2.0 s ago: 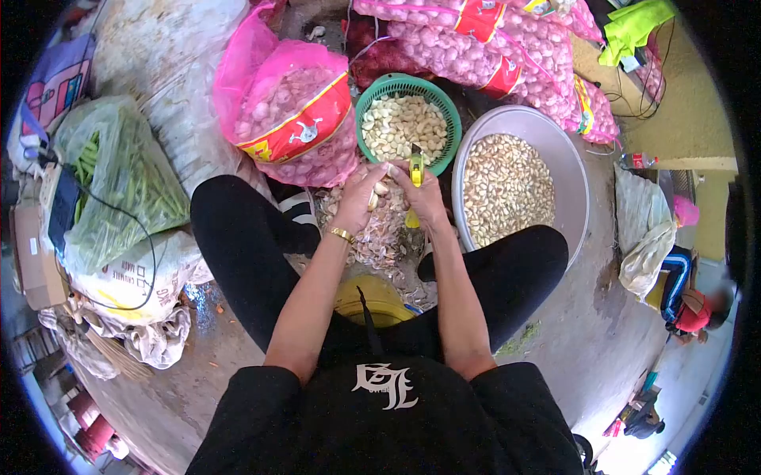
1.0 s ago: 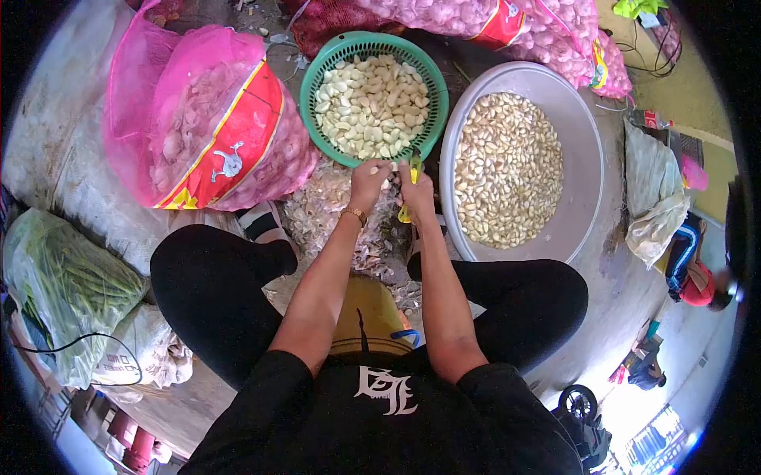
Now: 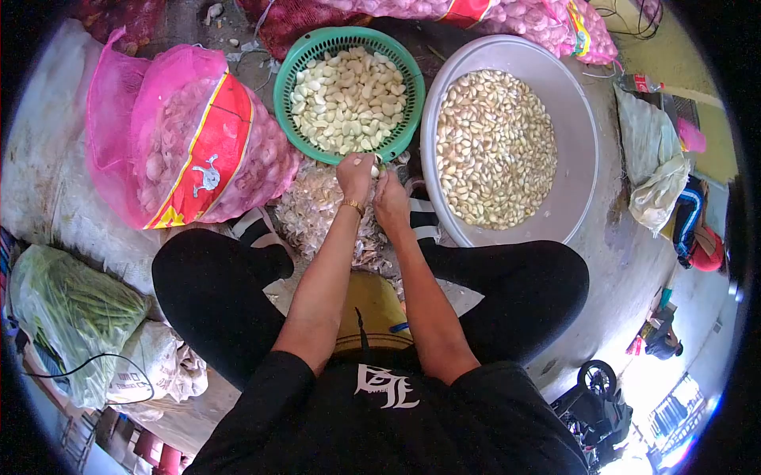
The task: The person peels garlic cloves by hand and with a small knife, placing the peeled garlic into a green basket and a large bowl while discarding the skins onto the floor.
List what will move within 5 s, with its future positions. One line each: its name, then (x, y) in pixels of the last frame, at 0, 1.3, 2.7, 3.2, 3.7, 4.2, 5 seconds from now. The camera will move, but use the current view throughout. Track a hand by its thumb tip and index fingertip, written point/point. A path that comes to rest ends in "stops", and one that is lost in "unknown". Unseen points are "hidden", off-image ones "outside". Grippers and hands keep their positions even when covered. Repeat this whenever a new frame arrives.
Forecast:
yellow utility knife: (379, 163) (383, 163) (395, 219) (394, 220) (392, 221) hidden hidden

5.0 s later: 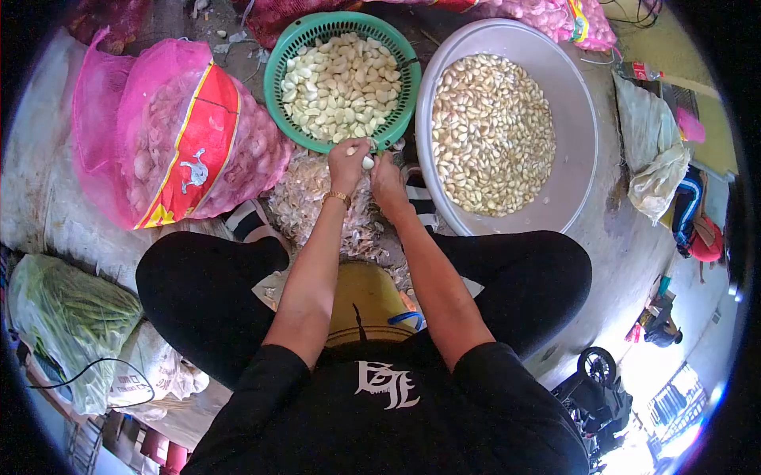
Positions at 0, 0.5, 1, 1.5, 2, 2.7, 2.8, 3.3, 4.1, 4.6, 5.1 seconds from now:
yellow utility knife: hidden (394, 200) (382, 202) (386, 200) (376, 145) (375, 145) (376, 142) (382, 141) (374, 169) (387, 190) (420, 171)
handful of garlic cloves: (359, 156) (349, 150) (349, 149) (348, 150) (327, 153) (332, 154) (332, 154) (329, 150) (333, 161) (345, 165) (362, 139)
left hand: (367, 145)/(365, 144) (360, 137)/(362, 137) (360, 138)/(362, 137) (359, 138)/(360, 137) (337, 138)/(339, 135) (341, 140)/(344, 134) (341, 140)/(344, 133) (344, 138)/(347, 134) (352, 165)/(356, 159) (359, 167)/(360, 161) (391, 137)/(391, 137)
right hand: (375, 159)/(381, 160) (378, 148)/(375, 161) (371, 152)/(368, 161) (375, 145)/(374, 157) (368, 140)/(377, 129) (364, 136)/(376, 128) (362, 136)/(372, 132) (358, 138)/(362, 141) (361, 169)/(367, 168) (370, 176)/(369, 173) (403, 155)/(404, 150)

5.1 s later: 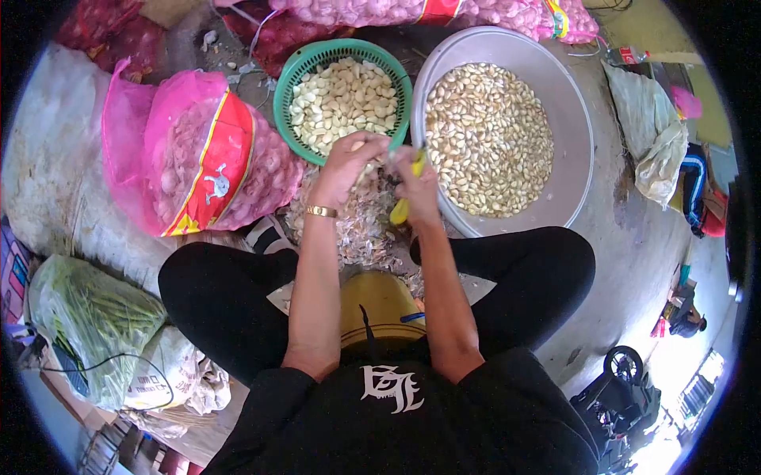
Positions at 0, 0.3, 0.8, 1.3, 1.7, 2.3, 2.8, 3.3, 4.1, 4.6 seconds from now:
yellow utility knife: (415, 172) (459, 147) (450, 142) (472, 143) (386, 207) (320, 283) (248, 282) (281, 270) (266, 274) (269, 254)
handful of garlic cloves: (360, 147) (434, 146) (452, 153) (436, 160) (345, 252) (256, 328) (212, 330) (228, 312) (226, 314) (226, 306)
single garlic clove: hidden hidden hidden hidden hidden (249, 301) (221, 308) (244, 280) (245, 291) (240, 272)
left hand: (384, 143)/(386, 144) (456, 135)/(454, 141) (469, 141)/(462, 145) (455, 147)/(448, 151) (353, 221)/(356, 226) (252, 312)/(258, 297) (217, 322)/(225, 298) (240, 298)/(249, 273) (238, 299)/(247, 283) (237, 293)/(245, 264)
right hand: (398, 159)/(399, 155) (444, 137)/(450, 140) (441, 142)/(445, 143) (463, 144)/(471, 143) (361, 216)/(366, 212) (290, 297)/(301, 281) (238, 291)/(251, 288) (247, 293)/(271, 257) (245, 296)/(265, 275) (240, 276)/(269, 262)

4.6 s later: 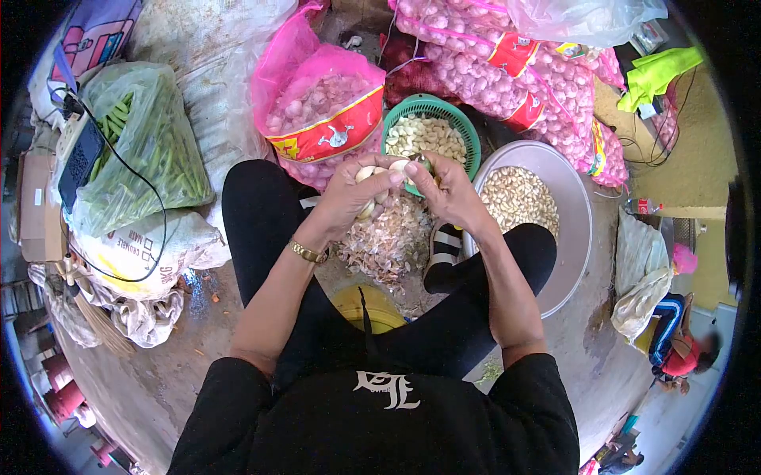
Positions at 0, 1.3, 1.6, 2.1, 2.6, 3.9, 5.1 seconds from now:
yellow utility knife: (428, 169) (423, 162) (421, 170) (425, 181) (411, 208) (430, 183) (436, 175)
handful of garlic cloves: (365, 185) (375, 190) (374, 180) (368, 180) (331, 172) (371, 187) (360, 179)
single garlic clove: (400, 169) (404, 179) (402, 170) (396, 174) (356, 151) (397, 177) (399, 170)
left hand: (398, 175)/(403, 168) (407, 187)/(408, 170) (406, 183)/(403, 164) (397, 185)/(399, 164) (352, 155)/(355, 138) (393, 192)/(399, 166) (388, 176)/(392, 168)
right hand: (406, 167)/(411, 179) (409, 164)/(419, 183) (407, 175)/(422, 182) (410, 184)/(418, 190) (393, 221)/(404, 197) (402, 176)/(401, 175) (401, 174)/(403, 170)

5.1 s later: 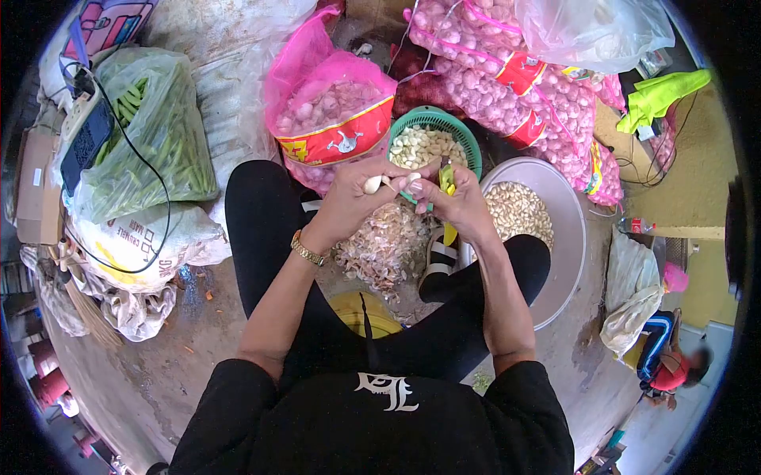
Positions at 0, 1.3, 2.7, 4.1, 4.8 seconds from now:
yellow utility knife: (447, 186) (453, 190) (443, 190) (432, 186) (431, 180)
handful of garlic cloves: (375, 185) (349, 189) (352, 211) (351, 190) (353, 184)
single garlic clove: (413, 179) (423, 168) (406, 180) (383, 172) (386, 173)
left hand: (403, 184)/(406, 177) (371, 191)/(369, 188) (362, 221)/(361, 209) (380, 174)/(382, 173) (384, 177)/(384, 175)
right hand: (414, 183)/(415, 180) (433, 166)/(427, 161) (416, 176)/(411, 170) (403, 184)/(396, 176) (398, 175)/(396, 175)

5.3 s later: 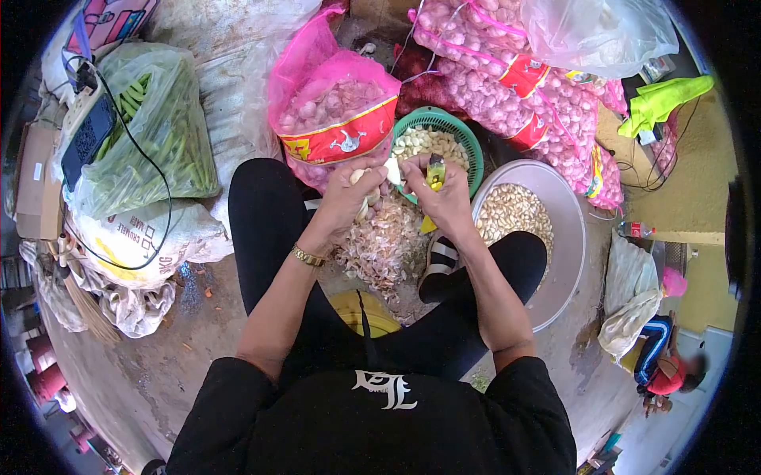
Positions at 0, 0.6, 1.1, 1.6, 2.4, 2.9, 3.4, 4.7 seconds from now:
yellow utility knife: (435, 178) (436, 196) (462, 180) (437, 183) (443, 197) (458, 229) (460, 237) (426, 196)
handful of garlic cloves: (360, 188) (360, 194) (372, 196) (386, 188) (380, 179) (383, 181) (382, 181) (385, 202)
single garlic clove: (392, 170) (381, 159) hidden hidden hidden hidden hidden hidden
left hand: (386, 168)/(389, 166) (372, 155)/(390, 156) (394, 161)/(407, 160) (417, 198)/(418, 170) (411, 178)/(413, 165) (414, 180)/(418, 175) (413, 180)/(418, 173) (397, 170)/(403, 161)
right hand: (406, 167)/(402, 173) (414, 202)/(412, 202) (429, 167)/(440, 153) (405, 184)/(406, 184) (443, 156)/(430, 183) (433, 169)/(419, 193) (433, 165)/(440, 198) (408, 204)/(416, 195)

